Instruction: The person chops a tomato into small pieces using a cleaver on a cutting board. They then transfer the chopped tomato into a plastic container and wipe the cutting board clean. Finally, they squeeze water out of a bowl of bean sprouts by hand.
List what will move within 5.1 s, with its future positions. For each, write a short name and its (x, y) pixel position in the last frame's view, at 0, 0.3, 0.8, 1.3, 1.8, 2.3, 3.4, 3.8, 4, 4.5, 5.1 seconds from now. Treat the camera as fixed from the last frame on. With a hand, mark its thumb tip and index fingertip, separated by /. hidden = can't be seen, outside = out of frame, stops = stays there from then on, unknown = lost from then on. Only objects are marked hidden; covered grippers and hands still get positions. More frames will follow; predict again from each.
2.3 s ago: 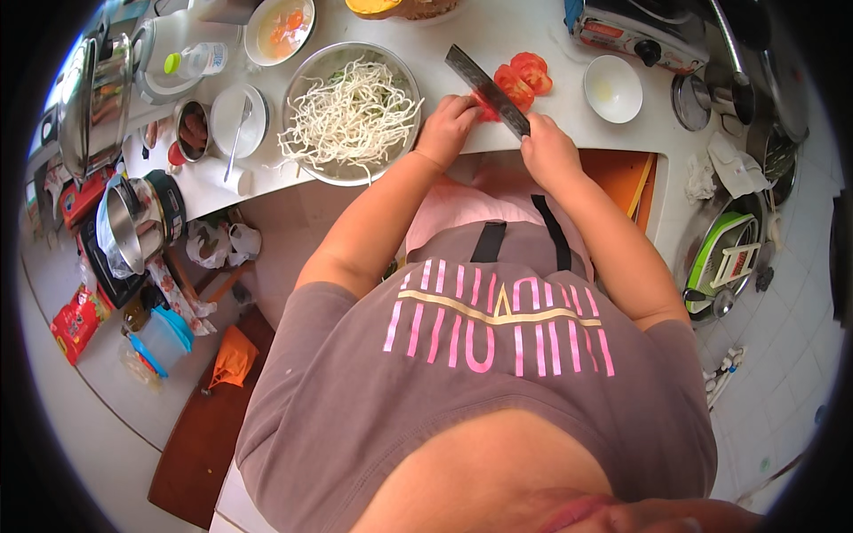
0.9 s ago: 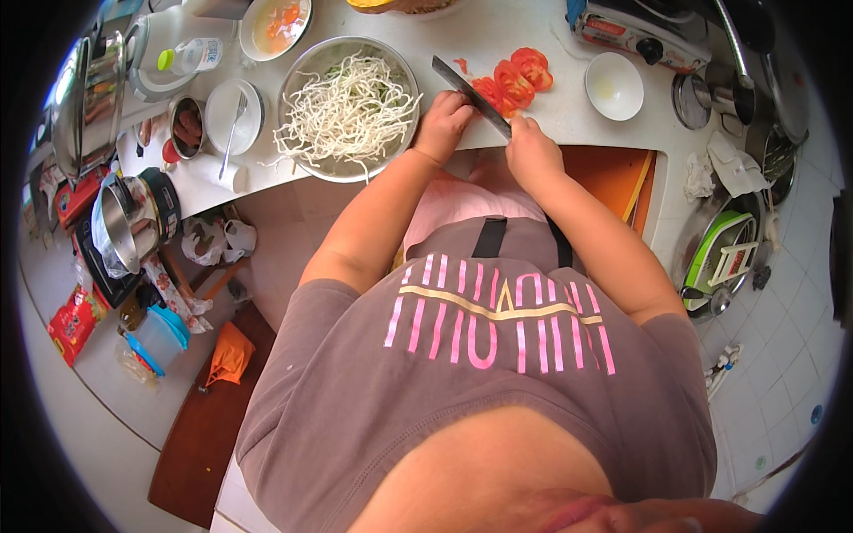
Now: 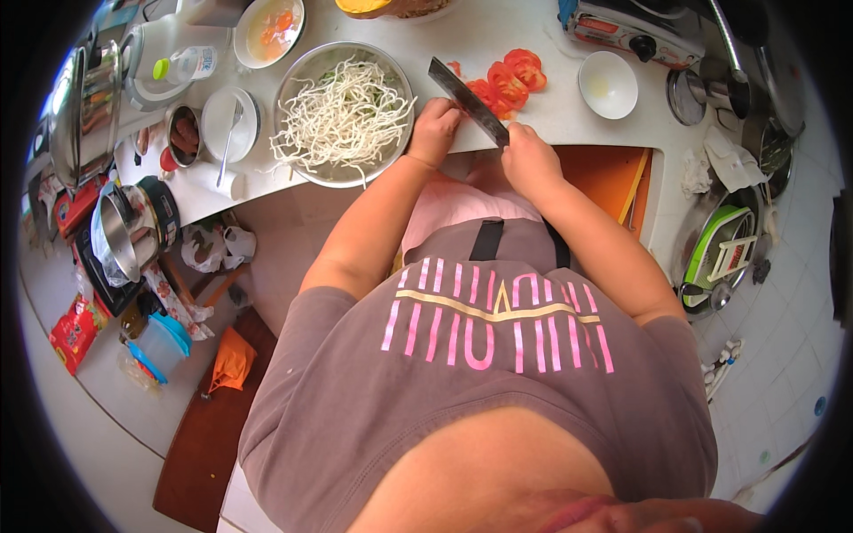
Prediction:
dark steel cleaver: (469, 101) (468, 98) (559, 81) (561, 92) (482, 119) (507, 98) (481, 96) (469, 101) (467, 91) (474, 87) (476, 86)
stack of tomato slices: (507, 81) (507, 81) (519, 84) (501, 66) (453, 138) (475, 117) (481, 119) (483, 122) (480, 115) stops
left hand: (462, 117)/(464, 114) (459, 116)/(464, 112) (503, 88)/(519, 79) (490, 74)/(493, 57) (457, 138)/(450, 131) (474, 123)/(452, 116) (472, 128)/(482, 114) (472, 129)/(480, 118) (469, 123)/(477, 113) stops
right hand: (509, 149)/(513, 137) (505, 146)/(508, 134) (567, 142)/(576, 134) (566, 150)/(575, 140) (525, 163)/(526, 150) (541, 147)/(548, 138) (527, 140)/(527, 129) (523, 145)/(523, 134) (518, 133)/(517, 123) stops

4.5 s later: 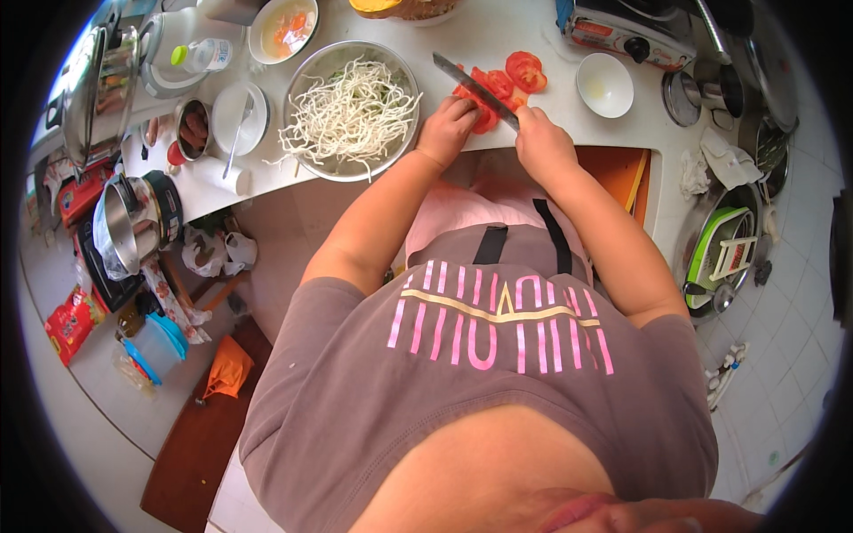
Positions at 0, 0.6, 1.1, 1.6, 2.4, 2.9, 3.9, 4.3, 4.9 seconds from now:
dark steel cleaver: (476, 91) (478, 90) (473, 93) (469, 98) (488, 86) (473, 98) (485, 101) (471, 107) (478, 94)
left hand: (471, 123)/(481, 113) (470, 123)/(477, 114) (469, 124)/(476, 117) (471, 125)/(475, 121) (467, 121)/(470, 116) (471, 121)/(468, 117) (468, 118)/(454, 117) (466, 115)/(456, 118) (450, 133)/(442, 129)
right hand: (526, 133)/(523, 123) (523, 132)/(521, 120) (516, 134)/(517, 123) (512, 137)/(514, 126) (515, 136)/(521, 121) (500, 149)/(507, 135) (515, 150)/(522, 137) (515, 152)/(516, 142) (508, 144)/(514, 125)

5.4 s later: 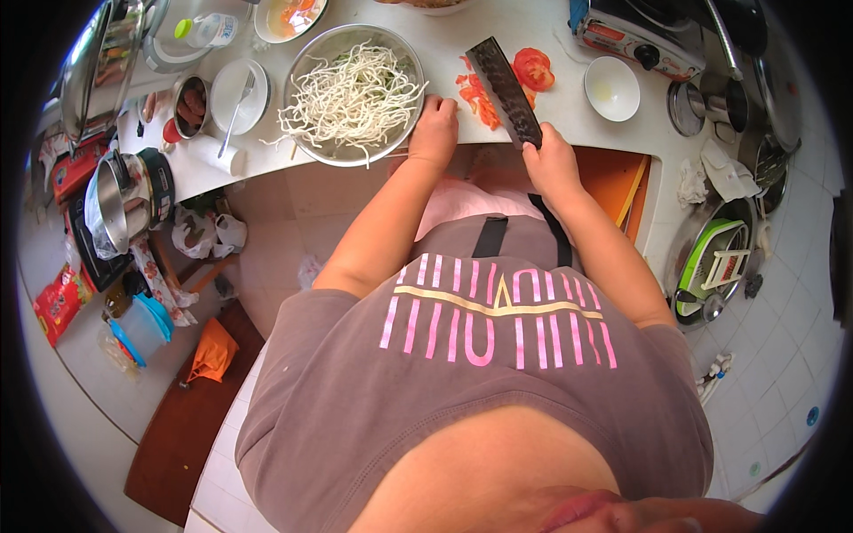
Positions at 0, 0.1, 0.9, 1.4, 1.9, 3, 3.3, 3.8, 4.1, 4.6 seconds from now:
dark steel cleaver: (504, 91) (509, 90) (565, 89) (581, 97) (486, 129) (515, 109) (511, 106) (499, 103) (478, 98) (481, 102)
chopped tomato pieces: (482, 97) (482, 97) (517, 96) (513, 78) stops
stack of tomato slices: (533, 69) (533, 69) (533, 69) (545, 82) (462, 73) (484, 108) stops
left hand: (454, 114)/(455, 109) (456, 113)/(458, 107) (508, 101)/(515, 70) (533, 86)/(542, 69) (465, 77)/(455, 62) (477, 129)/(481, 103) (483, 126)/(483, 106) (481, 125)/(492, 112) stops
right hand: (527, 144)/(536, 134) (533, 144)/(542, 134) (567, 144)/(578, 138) (576, 153)/(586, 150) (547, 182)/(550, 173) (541, 159)/(549, 150) (537, 159)/(545, 147) (527, 160)/(535, 149) (519, 152)/(522, 142) (524, 151)/(526, 140)

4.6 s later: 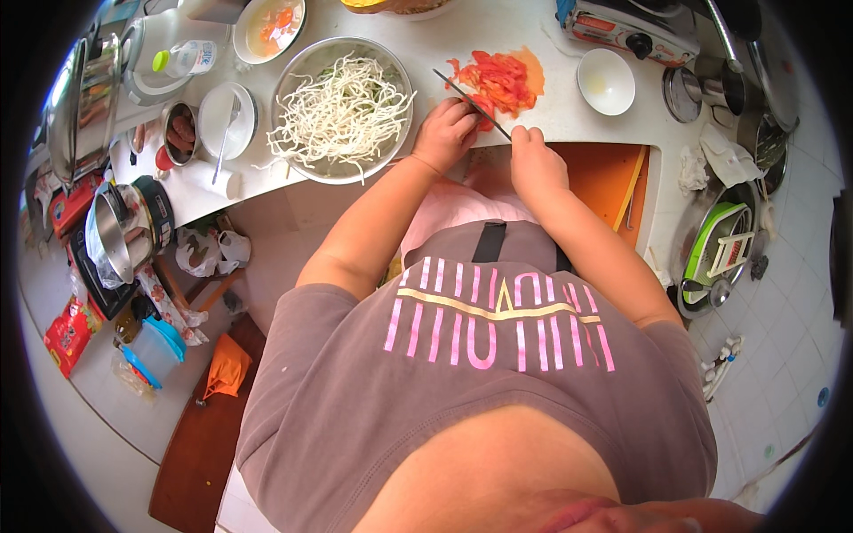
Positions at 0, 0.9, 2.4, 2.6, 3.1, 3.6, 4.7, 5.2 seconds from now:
dark steel cleaver: (473, 105) (473, 98) (465, 103) (455, 97) (466, 100) (465, 99) (473, 94) (468, 90)
right hand: (520, 152)/(522, 141) (512, 145)/(516, 131) (507, 148)/(512, 133) (497, 141)/(502, 127) (504, 147)/(509, 132) (504, 145)/(509, 131) (510, 140)/(515, 128) (508, 136)/(512, 128)

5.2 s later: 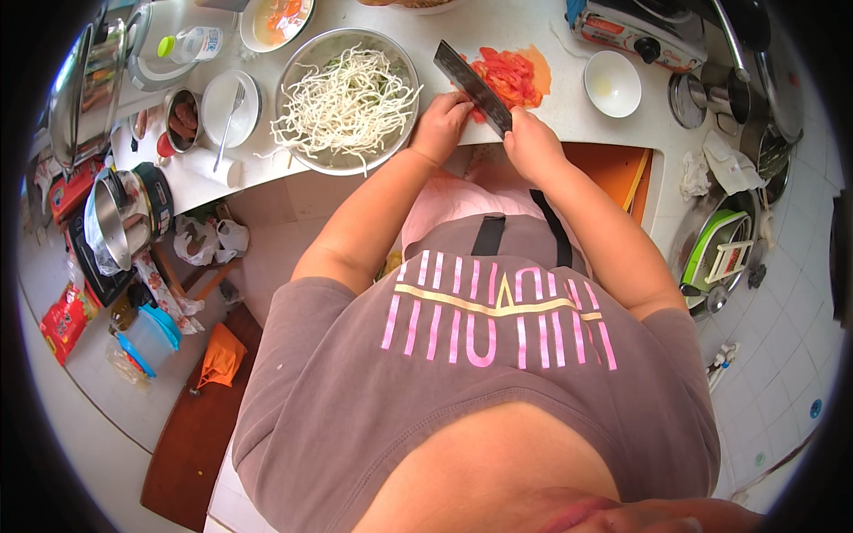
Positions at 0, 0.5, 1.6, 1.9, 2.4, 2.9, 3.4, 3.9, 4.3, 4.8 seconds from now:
dark steel cleaver: (473, 87) (470, 74) (562, 87) (555, 95) (570, 98) (568, 84) (645, 94) (524, 110) (517, 100) (517, 94)
chopped tomato pieces: (507, 79) (507, 79) (499, 95) (498, 103) (486, 82) (499, 85) stops
left hand: (470, 113)/(473, 105) (466, 113)/(471, 104) (519, 62)/(527, 60) (514, 86)/(527, 84) (538, 125)/(556, 104) (540, 128)/(545, 111) (596, 91)/(587, 85) (547, 160)/(554, 137) (480, 121)/(476, 114) (478, 121)/(479, 115)
right hand: (511, 133)/(515, 125) (500, 125)/(507, 115) (570, 138)/(580, 131) (563, 145)/(573, 138) (584, 147)/(594, 139) (596, 133)/(602, 124) (648, 157)/(655, 155) (589, 103)/(584, 101) (559, 89)/(553, 87) (550, 79)/(546, 75)

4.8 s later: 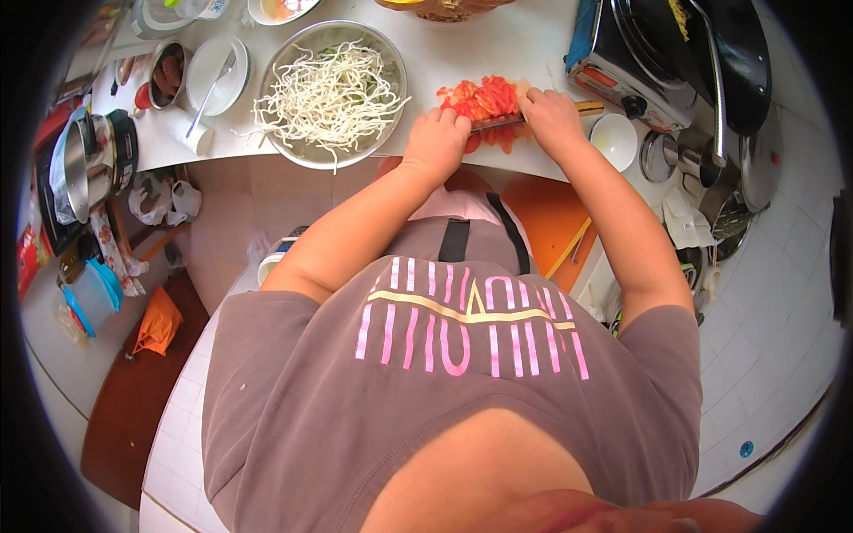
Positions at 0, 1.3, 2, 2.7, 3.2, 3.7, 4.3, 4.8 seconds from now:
dark steel cleaver: (497, 121) (496, 129) (491, 116) (493, 108) (495, 101) (498, 103) stops
left hand: (454, 139)/(456, 134) (445, 145)/(446, 141) (448, 127)/(445, 123) (456, 118)/(448, 114) (460, 110)/(454, 104) (453, 114)/(457, 108) (459, 102)/(460, 97) (460, 109)/(460, 103)
right hand: (532, 114)/(529, 109) (539, 136)/(539, 123) (537, 115)/(537, 105) (539, 104)/(534, 96) (538, 95)/(533, 91) (540, 98)/(533, 92) (541, 94)/(537, 92) (546, 104)/(541, 100)

